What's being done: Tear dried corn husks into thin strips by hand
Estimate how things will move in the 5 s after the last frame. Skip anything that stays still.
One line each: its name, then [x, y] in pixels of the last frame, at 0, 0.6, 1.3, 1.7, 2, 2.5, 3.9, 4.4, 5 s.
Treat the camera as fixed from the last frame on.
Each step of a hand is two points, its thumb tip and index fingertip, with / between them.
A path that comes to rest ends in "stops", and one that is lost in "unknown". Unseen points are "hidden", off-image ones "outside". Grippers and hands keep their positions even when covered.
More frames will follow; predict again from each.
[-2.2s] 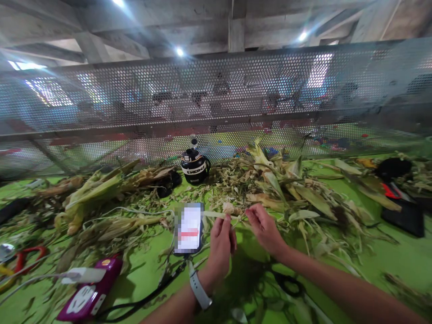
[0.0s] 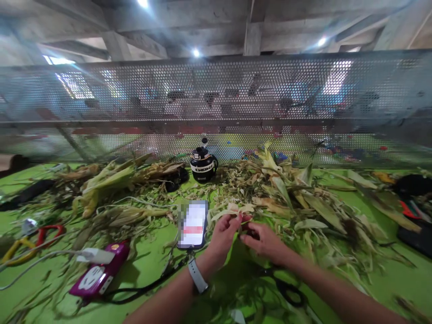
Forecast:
pale corn husk strips: [240, 219] [242, 223] [241, 223] [249, 231] [251, 231] [248, 226] [242, 220] [250, 243] [252, 243]
left hand: [244, 216]/[243, 220] [246, 218]/[248, 222] [245, 217]/[248, 223] [262, 246]/[260, 242] [259, 237]/[256, 241] [251, 227]/[249, 236] [250, 226]/[243, 231] [265, 258]/[260, 257] [265, 251]/[262, 255]
right hand: [241, 235]/[244, 239] [242, 236]/[249, 240] [244, 252]/[252, 254] [258, 228]/[249, 224] [257, 230]/[258, 231] [256, 220]/[256, 218] [256, 223]/[258, 223] [239, 234]/[239, 235] [242, 222]/[242, 226]

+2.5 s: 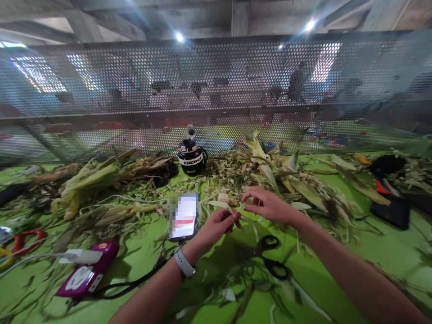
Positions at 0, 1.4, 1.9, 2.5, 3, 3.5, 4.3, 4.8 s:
pale corn husk strips: [237, 213] [231, 208] [238, 228] [241, 229] [236, 220] [234, 213] [219, 202] [222, 203]
left hand: [239, 213]/[238, 222] [238, 213]/[232, 218] [253, 240]/[249, 240] [252, 234]/[251, 238] [243, 219]/[242, 225] [237, 214]/[237, 218] [229, 204]/[228, 200] [230, 205]/[228, 200]
right hand: [244, 207]/[245, 205] [245, 209]/[246, 209] [228, 221]/[228, 222] [231, 210]/[232, 213] [247, 224]/[249, 226] [246, 206]/[247, 207] [231, 221]/[232, 222] [225, 225]/[227, 226]

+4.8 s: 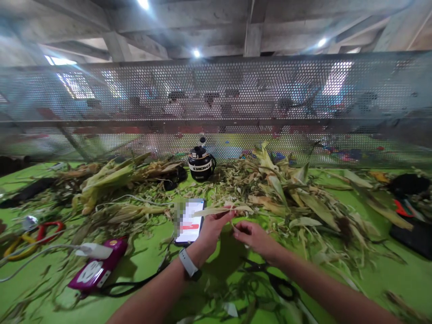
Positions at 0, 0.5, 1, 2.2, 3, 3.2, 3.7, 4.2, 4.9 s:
pale corn husk strips: [228, 211] [233, 212] [236, 216] [236, 215] [238, 219] [240, 215] [235, 216] [234, 214] [238, 227]
left hand: [236, 213]/[235, 209] [238, 216]/[239, 212] [242, 222]/[243, 216] [238, 221]/[238, 219] [245, 224]/[241, 220] [241, 220]/[239, 216] [233, 217]/[234, 212] [234, 219]/[234, 213] [242, 233]/[242, 225]
right hand: [230, 233]/[232, 235] [244, 216]/[242, 219] [246, 213]/[247, 221] [244, 219]/[241, 219] [246, 212]/[247, 217] [244, 211]/[247, 218] [246, 207]/[244, 214] [244, 225]/[244, 206] [237, 228]/[238, 218]

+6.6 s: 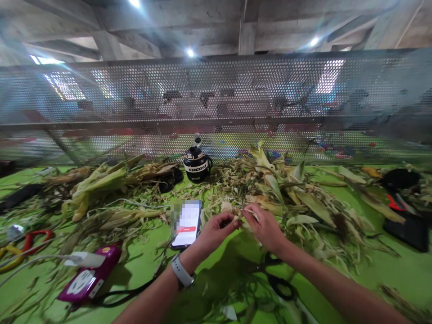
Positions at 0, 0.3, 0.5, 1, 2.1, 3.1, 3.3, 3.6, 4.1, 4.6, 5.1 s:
pale corn husk strips: [239, 218] [234, 212] [238, 219] [238, 222] [240, 230] [249, 241] [255, 243] [260, 247] [252, 242] [244, 233] [237, 219]
left hand: [241, 223]/[238, 226] [232, 214]/[230, 220] [235, 218]/[233, 222] [241, 223]/[231, 221] [239, 231]/[233, 228] [254, 252]/[250, 260] [263, 262]/[260, 271] [265, 265]/[261, 274] [259, 250]/[261, 259] [249, 232]/[248, 241] [242, 223]/[242, 229]
right hand: [243, 211]/[243, 213] [248, 216]/[244, 209] [248, 219]/[245, 218] [239, 224]/[243, 226] [240, 231]/[242, 219] [239, 218]/[243, 223] [243, 211]/[246, 216] [244, 207]/[247, 214] [243, 209]/[244, 216] [253, 213]/[259, 219] [248, 227]/[259, 238]

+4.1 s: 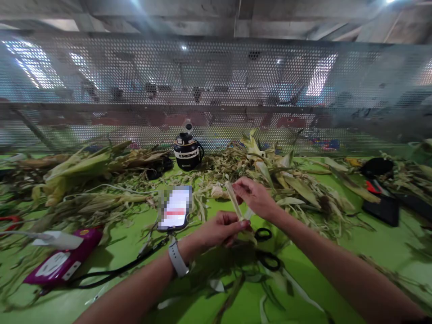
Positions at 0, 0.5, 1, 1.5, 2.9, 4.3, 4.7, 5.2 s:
pale corn husk strips: [242, 218] [234, 210] [227, 197] [222, 193] [235, 225] [241, 224] [241, 227] [232, 207]
left hand: [248, 223]/[250, 234] [238, 207]/[238, 218] [232, 199]/[232, 207] [228, 195]/[232, 194] [250, 234]/[244, 237] [247, 223]/[245, 234] [248, 224]/[247, 235] [237, 204]/[239, 210]
right hand: [233, 186]/[235, 195] [243, 191]/[249, 198] [238, 204]/[249, 216] [236, 211]/[239, 214] [236, 212]/[234, 207] [242, 216]/[248, 224] [245, 211]/[254, 217] [249, 198]/[253, 205]

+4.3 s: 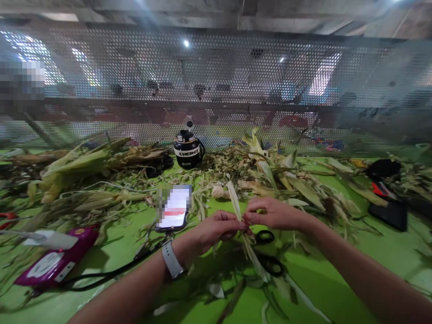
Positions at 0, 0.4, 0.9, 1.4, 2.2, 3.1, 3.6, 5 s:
pale corn husk strips: [243, 227] [243, 230] [233, 208] [232, 209] [227, 200] [231, 198] [235, 205] [238, 210]
left hand: [250, 226]/[247, 238] [250, 227]/[249, 239] [238, 205]/[240, 212] [243, 210]/[237, 220] unknown
right hand: [244, 219]/[250, 227] [247, 213]/[256, 220] [252, 200]/[255, 206] [247, 206]/[254, 213] [246, 203]/[250, 208] [250, 196]/[249, 199] [246, 198]/[246, 194] [242, 205]/[247, 215]

